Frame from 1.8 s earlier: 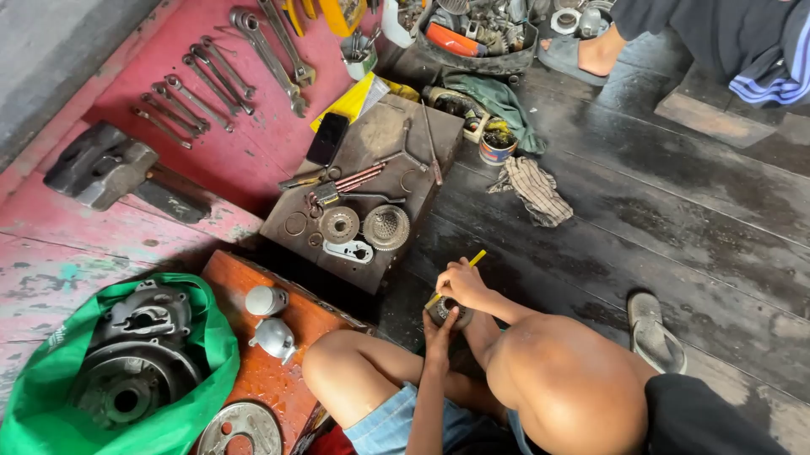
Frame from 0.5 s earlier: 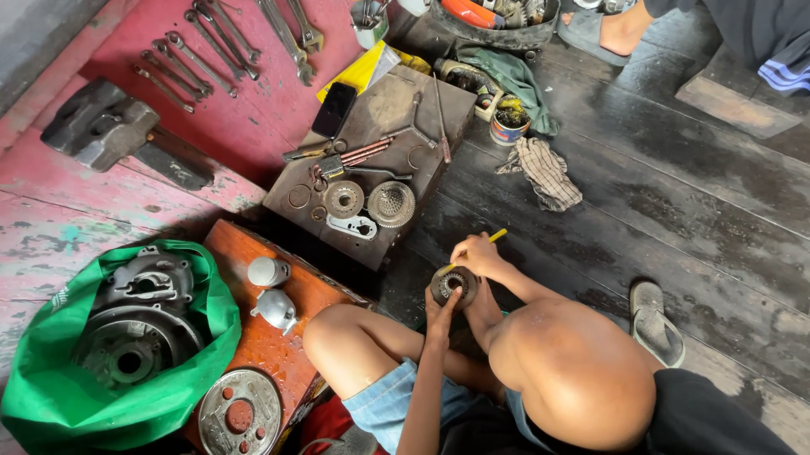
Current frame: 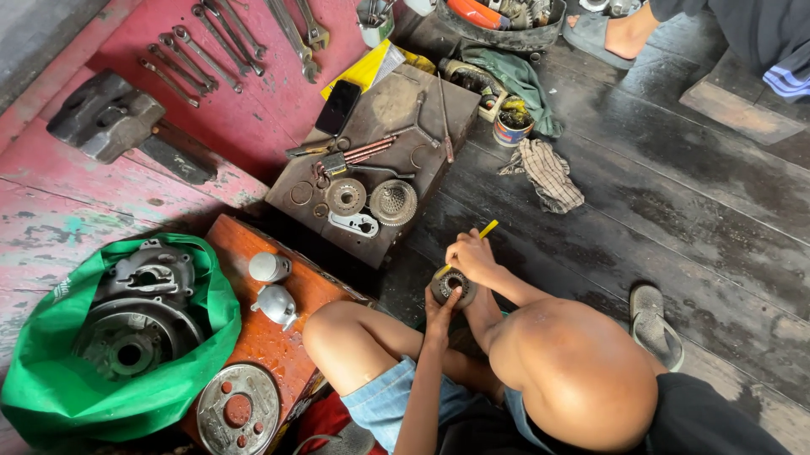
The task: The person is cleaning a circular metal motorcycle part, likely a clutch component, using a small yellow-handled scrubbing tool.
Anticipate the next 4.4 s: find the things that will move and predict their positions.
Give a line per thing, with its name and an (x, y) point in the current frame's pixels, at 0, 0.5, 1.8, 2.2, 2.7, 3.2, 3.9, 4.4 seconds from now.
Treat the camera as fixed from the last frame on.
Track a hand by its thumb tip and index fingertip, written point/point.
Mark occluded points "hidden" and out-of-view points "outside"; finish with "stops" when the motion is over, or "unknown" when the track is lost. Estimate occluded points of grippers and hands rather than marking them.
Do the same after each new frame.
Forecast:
yellow-handled scrubbing brush: (467, 250) (467, 250) (462, 249) (465, 251) (459, 258) (461, 253) (461, 255) (452, 261)
right hand: (449, 261)/(450, 266) (450, 260)/(452, 265) (445, 262)/(453, 266) (447, 262)/(456, 266) (441, 270)/(447, 277) (444, 268)/(447, 272) (443, 270)/(446, 273) (436, 276)/(444, 279)

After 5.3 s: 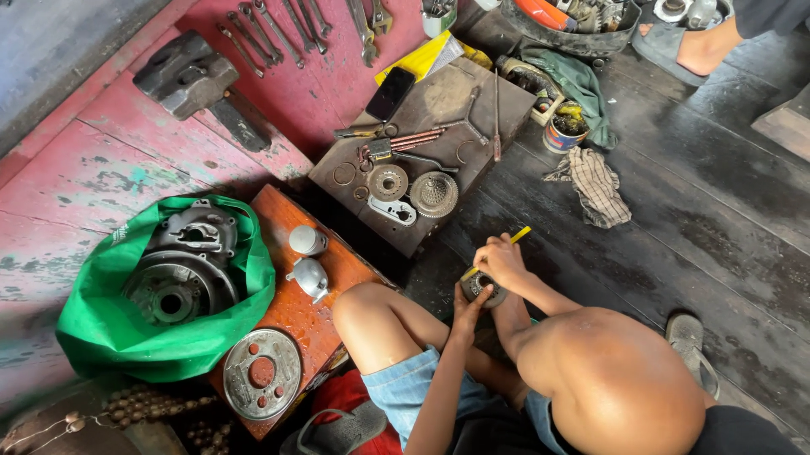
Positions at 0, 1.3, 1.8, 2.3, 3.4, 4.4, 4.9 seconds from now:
yellow-handled scrubbing brush: (496, 253) (508, 255) (513, 256) (514, 258) (504, 259) (498, 259) (487, 260)
right hand: (478, 265)/(480, 270) (490, 262)/(490, 266) (493, 262)/(496, 266) (493, 264)/(493, 265) (484, 266)/(484, 268) (480, 268)/(480, 272) (470, 270)/(470, 273)

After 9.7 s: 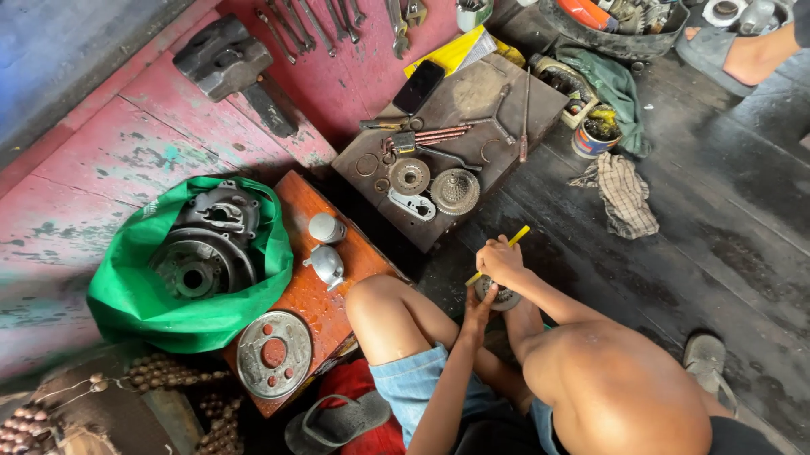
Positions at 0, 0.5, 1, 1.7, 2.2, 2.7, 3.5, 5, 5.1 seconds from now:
yellow-handled scrubbing brush: (499, 255) (511, 259) (527, 254) (531, 255) (515, 262) (538, 273) (518, 263) (527, 265) (537, 269)
right hand: (479, 265)/(481, 272) (491, 270)/(492, 272) (505, 262)/(506, 262) (510, 261)/(510, 263) (495, 267)/(495, 268) (513, 271)/(515, 271) (497, 266)/(500, 269) (508, 268)/(510, 271) (515, 269)/(518, 270)

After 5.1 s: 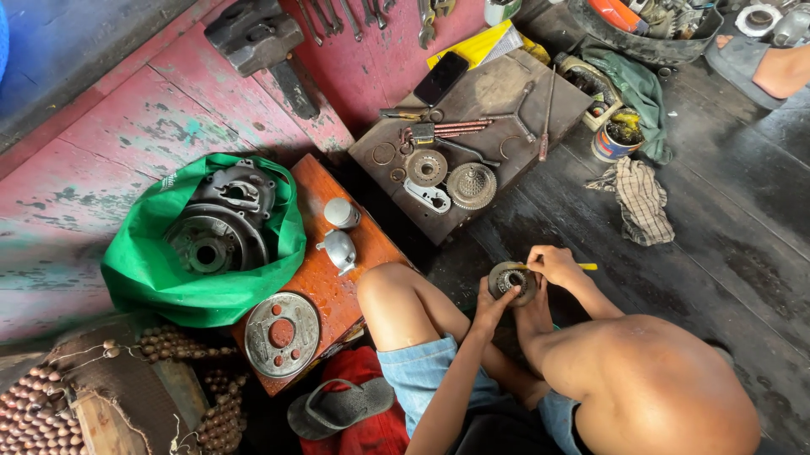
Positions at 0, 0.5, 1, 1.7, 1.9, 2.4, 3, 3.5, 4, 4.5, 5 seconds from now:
yellow-handled scrubbing brush: (552, 267) (545, 262) (557, 267) (540, 262) (560, 268) (537, 258) (564, 265) (540, 266) (554, 291) (531, 272) (562, 293)
right hand: (529, 266)/(531, 267) (523, 263)/(524, 264) (530, 263)/(533, 267) (517, 261)/(521, 266) (533, 263)/(536, 268) (514, 257)/(518, 265) (538, 264)/(542, 271) (518, 261)/(521, 266) (536, 276)/(541, 281) (514, 258)/(518, 265) (538, 277)/(543, 282)

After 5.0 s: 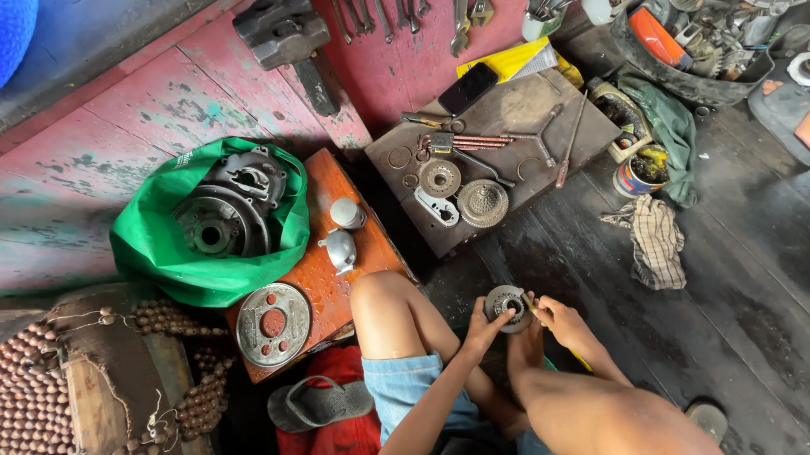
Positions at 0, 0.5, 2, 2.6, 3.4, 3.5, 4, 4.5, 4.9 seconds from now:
right hand: (535, 312)/(539, 318) (534, 306)/(537, 310) (534, 310)/(539, 313) (528, 300)/(524, 300) (533, 310)/(530, 311) (535, 315)/(533, 313) (529, 305)/(526, 304) stops

